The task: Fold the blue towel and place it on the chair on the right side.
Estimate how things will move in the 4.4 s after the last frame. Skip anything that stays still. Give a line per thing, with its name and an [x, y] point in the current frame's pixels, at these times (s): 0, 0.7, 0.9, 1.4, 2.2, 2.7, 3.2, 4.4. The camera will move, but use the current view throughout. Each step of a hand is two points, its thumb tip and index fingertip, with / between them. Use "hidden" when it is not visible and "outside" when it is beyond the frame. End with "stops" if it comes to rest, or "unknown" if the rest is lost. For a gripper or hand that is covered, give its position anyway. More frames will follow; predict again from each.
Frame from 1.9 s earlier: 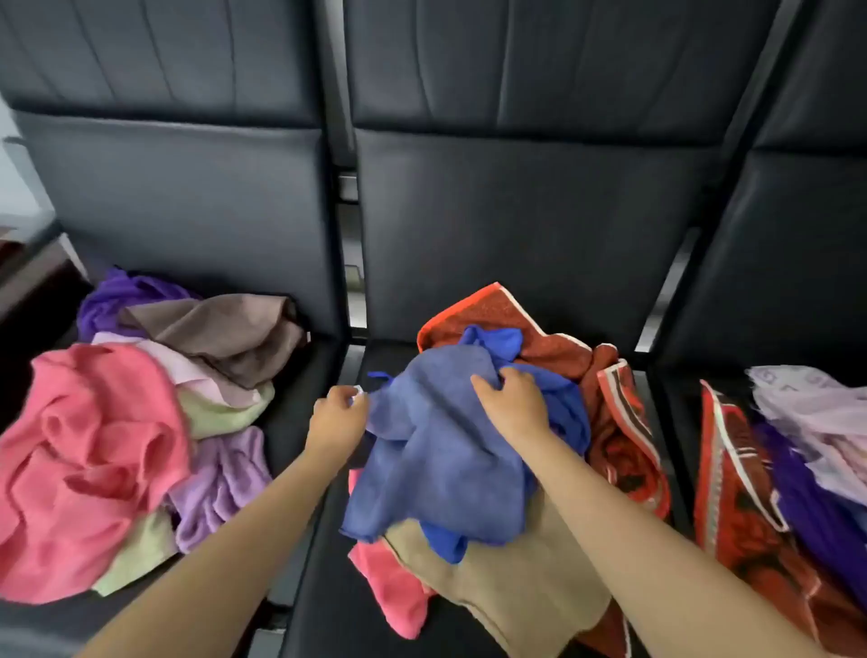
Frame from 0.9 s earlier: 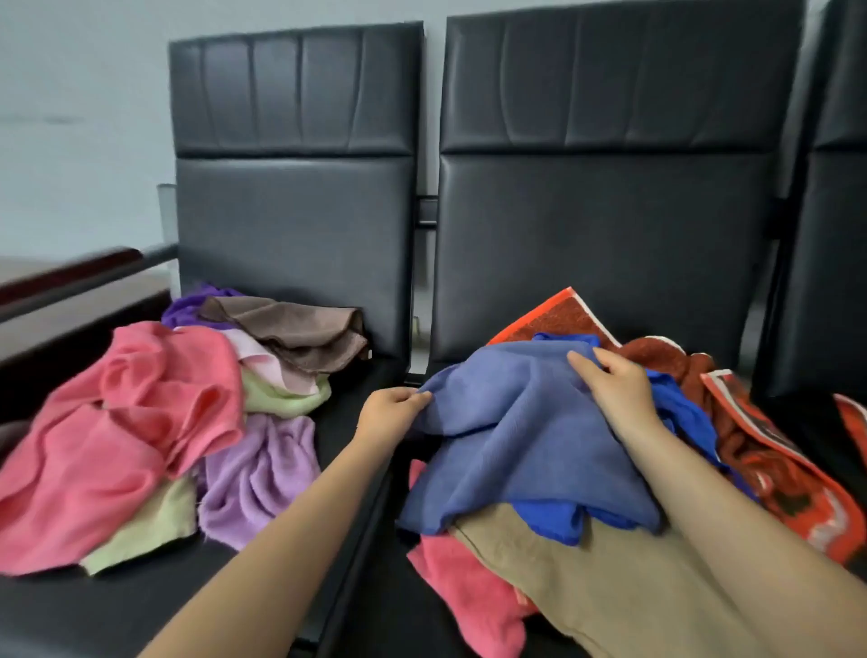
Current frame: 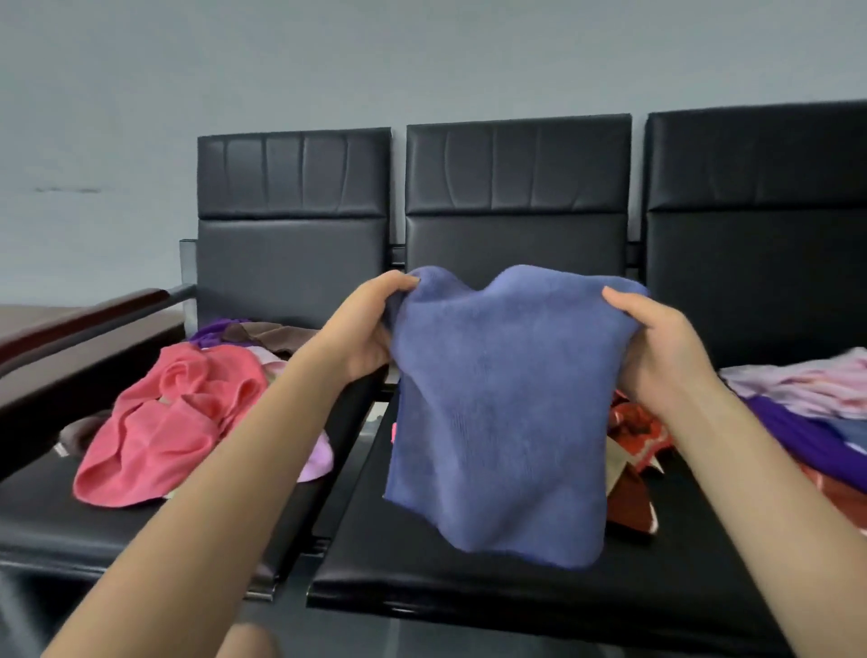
slate blue towel: [508, 407] [520, 464] [523, 485] [520, 479] [517, 446] [534, 463] [531, 497] [538, 486]
left hand: [423, 287]/[434, 294] [437, 362]/[434, 351] [422, 387]/[415, 370] [484, 451]/[483, 447] [496, 497]/[490, 500] [449, 456]/[448, 473] [453, 439]/[448, 452] [438, 456]/[446, 462]
right hand: [604, 295]/[574, 304] [601, 376]/[596, 365] [588, 403]/[591, 398] [555, 463]/[556, 463] [578, 519]/[575, 514] [647, 457]/[630, 469] [628, 429]/[618, 432] [629, 437]/[626, 439]

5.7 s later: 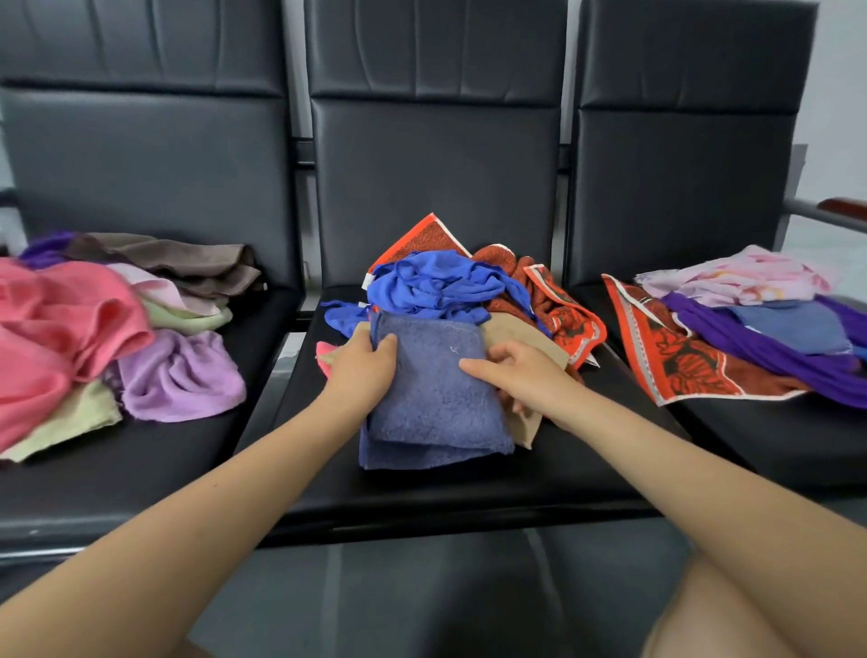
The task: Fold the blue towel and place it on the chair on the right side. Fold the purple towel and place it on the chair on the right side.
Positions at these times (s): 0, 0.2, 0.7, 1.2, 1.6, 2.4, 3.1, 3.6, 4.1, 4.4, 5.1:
slate blue towel: [431, 391] [426, 410] [442, 396] [619, 371] [791, 425] [791, 396] [806, 403] stops
purple towel: [759, 347] [759, 347] [759, 347] [759, 347] [759, 347] [759, 347] [708, 315] [752, 289] [759, 130] [589, 274] [441, 377]
left hand: [385, 335]/[388, 347] [369, 375]/[363, 385] [406, 364]/[403, 350] [563, 354]/[555, 351] [728, 406]/[713, 398] [712, 374]/[705, 354] [581, 349]/[589, 351] [676, 345]/[659, 348] [633, 169]/[648, 191] [548, 198]/[561, 210] [412, 255]/[416, 280]
right hand: [458, 359]/[479, 362] [438, 382]/[469, 374] [454, 372]/[450, 365] [644, 341]/[641, 345] [812, 395]/[824, 404] [814, 358]/[825, 360] [719, 324]/[746, 317] [785, 243]/[766, 257] [815, 29]/[799, 42] [633, 156]/[632, 179] [445, 316]/[447, 322]

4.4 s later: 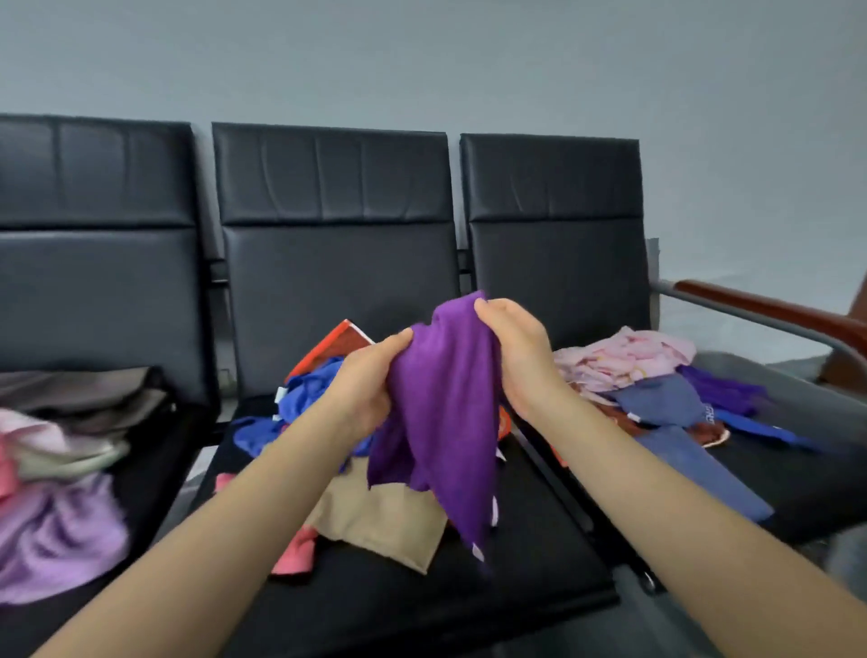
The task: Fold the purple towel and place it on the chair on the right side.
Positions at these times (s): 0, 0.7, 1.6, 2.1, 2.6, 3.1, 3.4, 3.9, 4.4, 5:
purple towel: [444, 407] [314, 525] [312, 528] [352, 577] [365, 507] [375, 526] [375, 526] [356, 509] [367, 484] [370, 519]
left hand: [415, 332]/[428, 340] [291, 396]/[298, 418] [169, 343]/[186, 363] [204, 393]/[205, 401] [234, 392]/[242, 399] [296, 424]/[292, 415] [377, 530]/[371, 534] [397, 619]/[383, 582] [293, 503]/[306, 494] [261, 520]/[258, 538]
right hand: [470, 303]/[471, 322] [329, 450]/[334, 452] [455, 392]/[439, 386] [450, 384]/[435, 394] [453, 374]/[455, 359] [473, 422]/[471, 400] [440, 523]/[445, 514] [448, 546]/[446, 545] [510, 484]/[486, 475] [507, 480]/[488, 502]

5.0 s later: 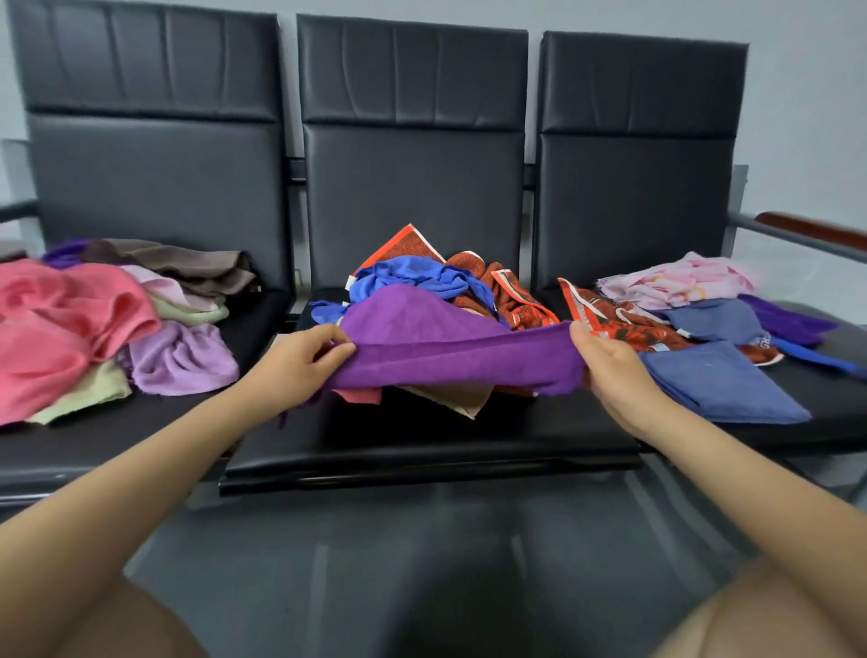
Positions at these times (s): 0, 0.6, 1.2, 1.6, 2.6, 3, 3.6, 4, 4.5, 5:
purple towel: [440, 346] [438, 425] [432, 411] [433, 416] [442, 379] [426, 375] [399, 378] [392, 374] [379, 381] [448, 288]
left hand: [350, 347]/[349, 356] [331, 396]/[331, 419] [337, 348]/[333, 358] [358, 369]/[349, 362] [346, 344]/[339, 343] [321, 337]/[324, 327] [380, 353]/[357, 352] [345, 330]/[359, 337] [336, 363]/[318, 362] [403, 301]/[429, 333]
right hand: [561, 324]/[539, 352] [555, 397]/[556, 424] [558, 377]/[569, 397] [530, 397]/[548, 401] [540, 366]/[544, 371] [509, 304]/[509, 307] [446, 351]/[449, 355] [436, 356]/[448, 361] [401, 370]/[404, 375] [477, 253]/[468, 259]

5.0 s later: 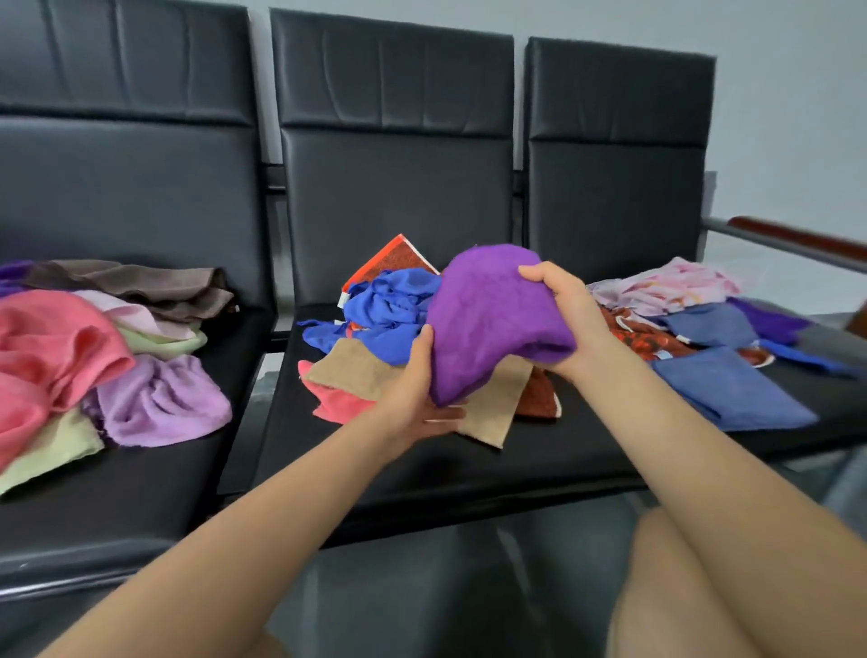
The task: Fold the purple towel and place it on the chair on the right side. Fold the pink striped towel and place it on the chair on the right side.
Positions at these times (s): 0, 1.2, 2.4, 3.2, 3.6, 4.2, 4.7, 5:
purple towel: [490, 315] [735, 391] [721, 396] stops
pink striped towel: [667, 288] [667, 288] [663, 293] [638, 157] [463, 349] [445, 392] [456, 391] [447, 399]
left hand: [428, 326]/[451, 358] [681, 371]/[674, 384] [611, 332]/[601, 342] [596, 97]/[605, 123] [412, 264]/[437, 284] [360, 352]/[366, 344] [358, 312]/[370, 316] [343, 285]/[361, 296]
right hand: [514, 275]/[502, 280] [762, 380]/[777, 377] [684, 266]/[684, 278] [685, 78]/[668, 92] [489, 292]/[488, 299] [440, 346]/[440, 352] [446, 338]/[464, 350] [501, 303]/[493, 311]

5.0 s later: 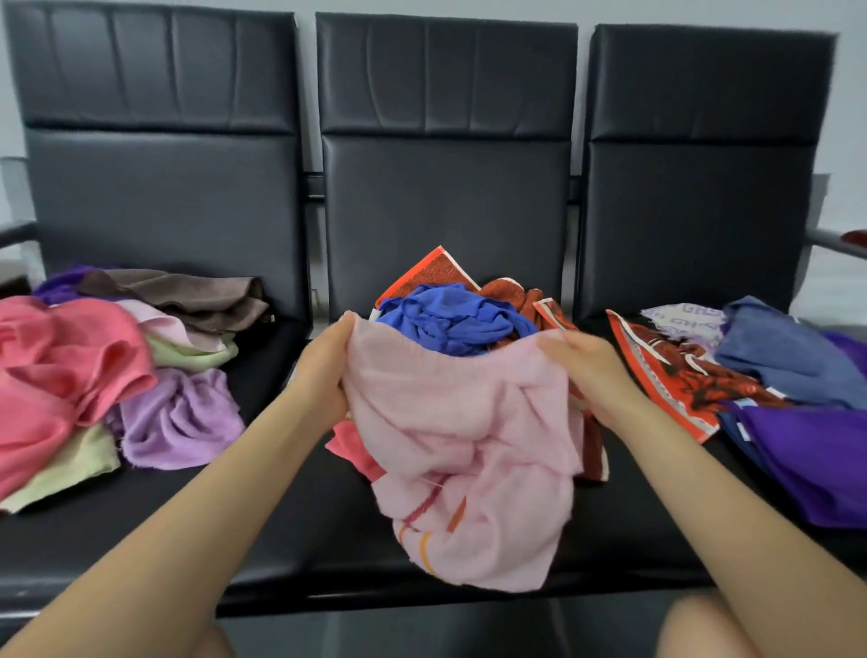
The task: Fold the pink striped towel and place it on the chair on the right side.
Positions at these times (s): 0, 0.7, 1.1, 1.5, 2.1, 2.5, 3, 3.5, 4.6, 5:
pink striped towel: [467, 448] [480, 378] [475, 414] [478, 430] [477, 432] [489, 390] [488, 423] [486, 427] [466, 398] [469, 395]
left hand: [359, 312]/[379, 324] [364, 232]/[364, 255] [400, 307]/[377, 313] [398, 367]/[378, 398] [439, 416]/[426, 445] [344, 317]/[359, 310] [389, 372]/[385, 394] [425, 470]/[382, 470] [497, 459]/[474, 438] [477, 426]/[465, 452]
right hand: [539, 338]/[530, 346] [604, 204]/[586, 217] [522, 293]/[530, 291] [561, 348]/[551, 368] [521, 468]/[532, 475] [601, 338]/[591, 338] [565, 391]/[584, 370] [555, 568]/[539, 513] [505, 407]/[496, 416] [517, 413]/[498, 422]

